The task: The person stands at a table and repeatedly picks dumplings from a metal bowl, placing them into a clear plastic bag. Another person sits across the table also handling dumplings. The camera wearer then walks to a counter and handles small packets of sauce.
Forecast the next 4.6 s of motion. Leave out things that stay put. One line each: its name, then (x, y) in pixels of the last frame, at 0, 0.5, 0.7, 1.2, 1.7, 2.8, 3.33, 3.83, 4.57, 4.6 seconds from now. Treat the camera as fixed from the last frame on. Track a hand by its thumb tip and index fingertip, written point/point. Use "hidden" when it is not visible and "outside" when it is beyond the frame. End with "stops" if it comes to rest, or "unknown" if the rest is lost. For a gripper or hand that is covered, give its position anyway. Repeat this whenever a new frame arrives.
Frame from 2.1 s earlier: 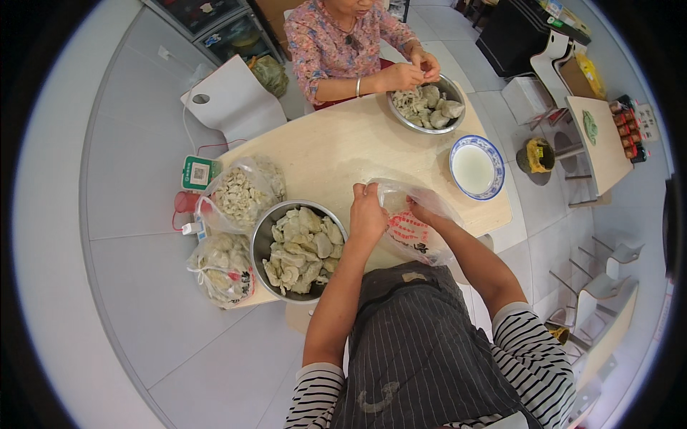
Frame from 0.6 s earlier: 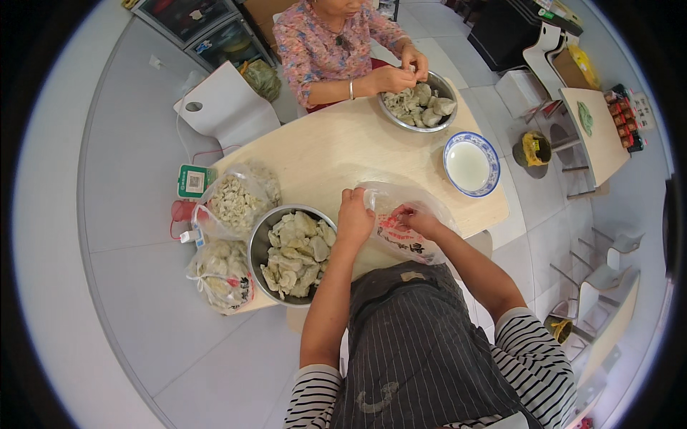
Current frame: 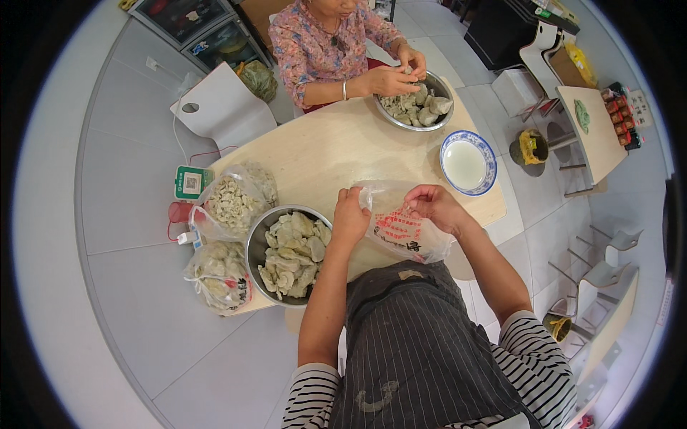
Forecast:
clear plastic bag with red print: (401, 222) (403, 222) (404, 223) (405, 225) (404, 227) (404, 232) (406, 221) (398, 210) (426, 210) (427, 210)
left hand: (364, 210)/(359, 189) (362, 211)/(358, 190) (362, 212)/(358, 191) (365, 218)/(361, 199) (370, 220)/(366, 197) (369, 223)/(369, 214) (369, 211)/(366, 195) (356, 206)/(353, 201) (411, 239)/(404, 238) (415, 241)/(407, 240)
right hand: (411, 204)/(406, 202) (475, 144)/(470, 139) (486, 138)/(478, 139) (488, 135)/(483, 146) (491, 141)/(486, 152) (311, 204)/(297, 202) (446, 240)/(455, 214) (456, 203)/(453, 194) (464, 207)/(458, 204) (462, 208)/(456, 206)

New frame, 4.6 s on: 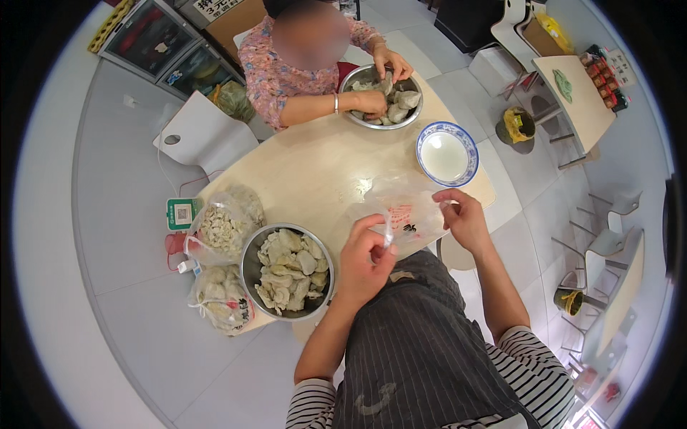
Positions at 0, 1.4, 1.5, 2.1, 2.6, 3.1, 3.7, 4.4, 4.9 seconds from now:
clear plastic bag with red print: (404, 212) (452, 165) (463, 167) (456, 138) (441, 119) (434, 110) (440, 117) (450, 118) (453, 118)
left hand: (392, 246)/(384, 246) (382, 132)/(391, 127) (394, 128)/(402, 124) (376, 117)/(373, 121) (375, 103)/(363, 110) (384, 96)/(369, 104) (424, 86)/(407, 89) (459, 80)/(445, 79) (485, 81)/(476, 78)
right hand: (442, 204)/(436, 202) (523, 176)/(521, 175) (532, 179)/(529, 176) (536, 165)/(536, 158) (509, 132)/(505, 130) (490, 132)/(489, 131) (477, 140)/(476, 137) (469, 142)/(466, 138) (463, 147)/(462, 142)

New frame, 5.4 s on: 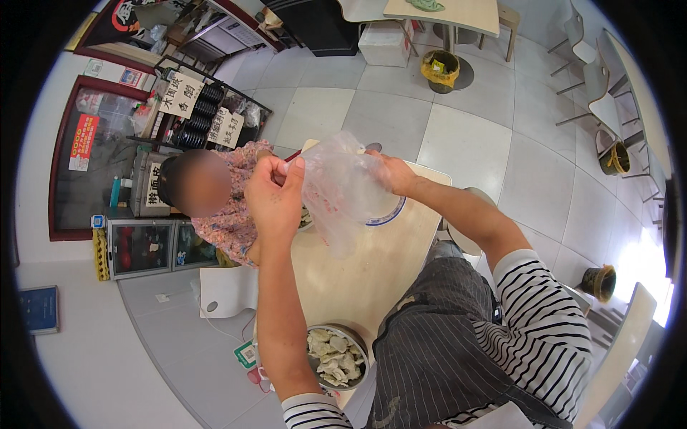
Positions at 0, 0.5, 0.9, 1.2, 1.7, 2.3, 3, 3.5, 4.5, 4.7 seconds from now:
clear plastic bag with red print: (339, 188) (344, 190) (344, 188) (346, 185) (341, 190) (342, 196) (333, 201) (336, 207) (319, 220) (339, 243)
left hand: (298, 161)/(289, 175) (302, 155)/(291, 167) (300, 144)/(287, 158) (290, 140)/(279, 155) (291, 143)/(285, 153) (290, 154)/(286, 160) (277, 162)/(273, 167) (278, 167)/(272, 173) (266, 261)/(259, 260) (298, 295)/(292, 288)
right hand: (370, 171)/(368, 159) (406, 172)/(397, 161) (370, 240)/(365, 251) (365, 242)/(363, 248) (368, 248)/(366, 253) (368, 254)/(366, 261) (365, 256)/(365, 263) (363, 272)/(364, 277) (365, 217)/(334, 206) (356, 273)/(327, 278)

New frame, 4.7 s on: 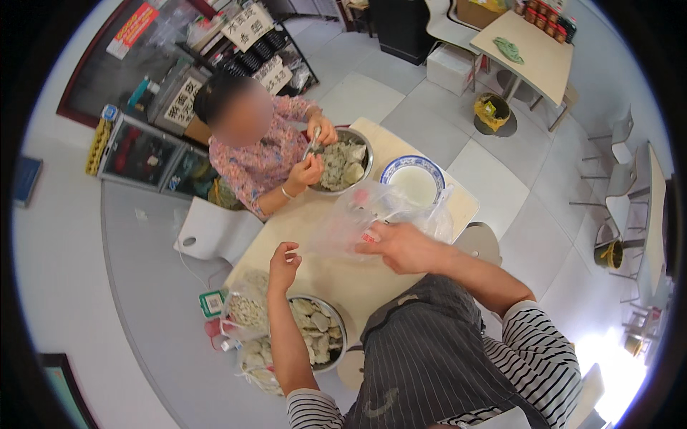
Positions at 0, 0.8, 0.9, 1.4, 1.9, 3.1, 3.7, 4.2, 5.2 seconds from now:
clear plastic bag with red print: (370, 220) (383, 262) (372, 261) (354, 250) (364, 251) (354, 250) (352, 249) (344, 252) (341, 251)
left hand: (299, 257)/(296, 248) (356, 269)/(352, 253) (343, 269)/(338, 253) (355, 270)/(356, 265) (353, 280)/(352, 282) (350, 274)/(343, 262) (348, 269)/(344, 263) (329, 286)/(326, 278) (320, 344)/(300, 340)
right hand: (385, 252)/(356, 246) (388, 295)/(387, 293) (395, 277)/(392, 273) (389, 262)/(377, 253) (387, 261)/(368, 236) (377, 242)/(357, 234) (369, 255)/(354, 249) (361, 254)/(352, 247) (346, 269)/(335, 266)

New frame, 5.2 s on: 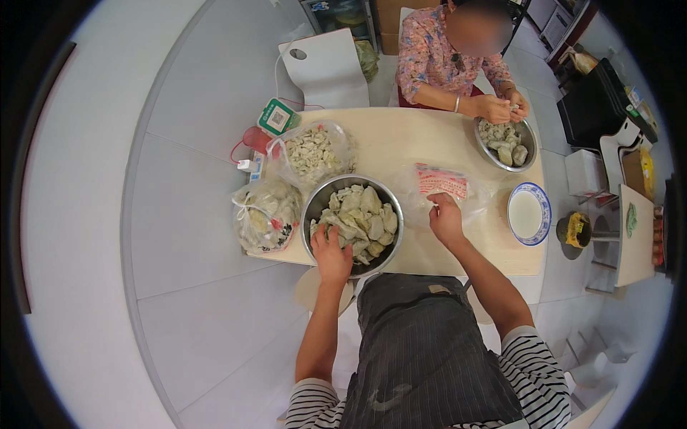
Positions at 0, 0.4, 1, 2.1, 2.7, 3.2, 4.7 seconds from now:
pale dumpling piece: hidden hidden hidden (363, 213) (433, 195) (448, 191) (450, 193)
left hand: (346, 246)/(337, 226) (352, 240)/(342, 217) (332, 208)/(340, 195) (352, 219)/(350, 215) (404, 183)/(402, 182) (439, 193)/(436, 190) (442, 191)/(439, 191)
right hand: (435, 210)/(430, 199) (375, 242)/(368, 225) (379, 240)/(372, 230) (361, 223)/(359, 203) (425, 199)/(428, 185) (445, 197)/(445, 186) (446, 200)/(451, 187)

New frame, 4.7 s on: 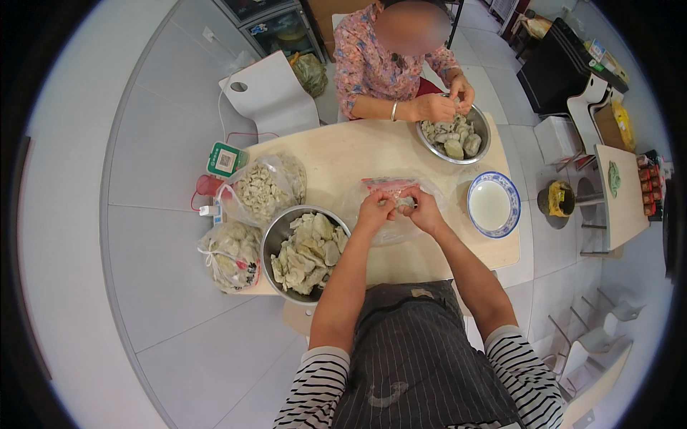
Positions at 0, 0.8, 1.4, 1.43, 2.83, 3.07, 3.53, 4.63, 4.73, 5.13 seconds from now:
pale dumpling piece: (404, 202) (410, 202) (405, 200) (408, 200) (395, 201) (401, 200) (399, 205) (376, 198) (366, 198) (300, 229)
left hand: (396, 201)/(392, 201) (384, 206)/(382, 207) (389, 208)/(388, 206) (389, 209)/(388, 207) (388, 205)/(385, 203) (388, 204)/(383, 203) (393, 207)/(390, 204) (365, 204)/(359, 204) (342, 212)/(336, 212) (297, 238)/(292, 230)
right hand: (400, 209)/(403, 195) (402, 201)/(407, 196) (399, 201)/(404, 194) (400, 200)/(404, 194) (396, 204)/(395, 196) (404, 204)/(402, 193) (397, 210)/(395, 199) (376, 202)/(373, 193) (361, 201)/(359, 192) (301, 231)/(301, 224)

